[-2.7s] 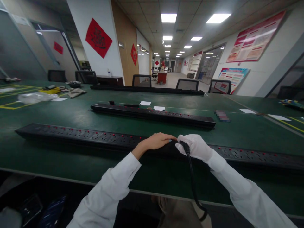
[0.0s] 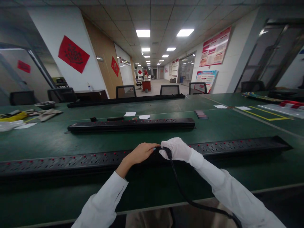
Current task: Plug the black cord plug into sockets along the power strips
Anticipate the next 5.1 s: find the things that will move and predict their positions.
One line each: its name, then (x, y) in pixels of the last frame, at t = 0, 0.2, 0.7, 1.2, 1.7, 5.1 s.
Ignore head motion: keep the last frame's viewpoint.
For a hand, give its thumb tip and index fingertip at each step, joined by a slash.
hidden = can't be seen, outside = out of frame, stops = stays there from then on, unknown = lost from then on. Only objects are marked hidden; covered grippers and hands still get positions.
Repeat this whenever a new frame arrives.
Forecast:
left hand: (155, 149)/(161, 146) (155, 149)/(162, 146) (155, 149)/(162, 146) (154, 149)/(161, 146) (152, 150)/(161, 145) (139, 167)/(144, 151)
right hand: (162, 151)/(164, 149) (163, 150)/(165, 149) (162, 151)/(164, 149) (163, 150)/(165, 149) (162, 150)/(165, 148) (168, 149)/(171, 150)

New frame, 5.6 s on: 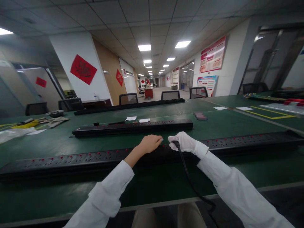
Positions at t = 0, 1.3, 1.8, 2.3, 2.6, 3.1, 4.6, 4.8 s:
black plug with cord: (176, 144) (166, 149) stops
left hand: (162, 139)/(162, 141) (158, 140)/(157, 143) (156, 142)/(155, 146) (156, 143)/(157, 144) stops
right hand: (173, 144)/(176, 145) (162, 146)/(165, 147) stops

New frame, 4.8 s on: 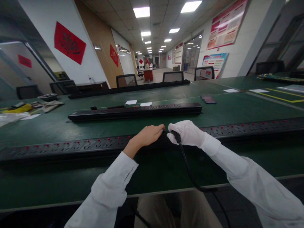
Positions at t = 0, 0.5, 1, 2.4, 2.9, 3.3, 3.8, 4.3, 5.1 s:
right hand: (170, 134)/(173, 132) (171, 134)/(174, 133) (170, 135)/(173, 133) (170, 134)/(173, 133) (170, 135)/(174, 133) (170, 135)/(174, 133) (170, 136)/(174, 133) (169, 138)/(173, 132) (169, 142)/(166, 124)

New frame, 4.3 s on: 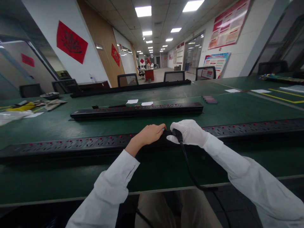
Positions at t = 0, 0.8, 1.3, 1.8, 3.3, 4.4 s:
right hand: (170, 137)/(174, 131) (170, 141)/(168, 124) (170, 139)/(168, 125) (170, 140)/(169, 126) (170, 138)/(169, 130) (170, 138)/(170, 130)

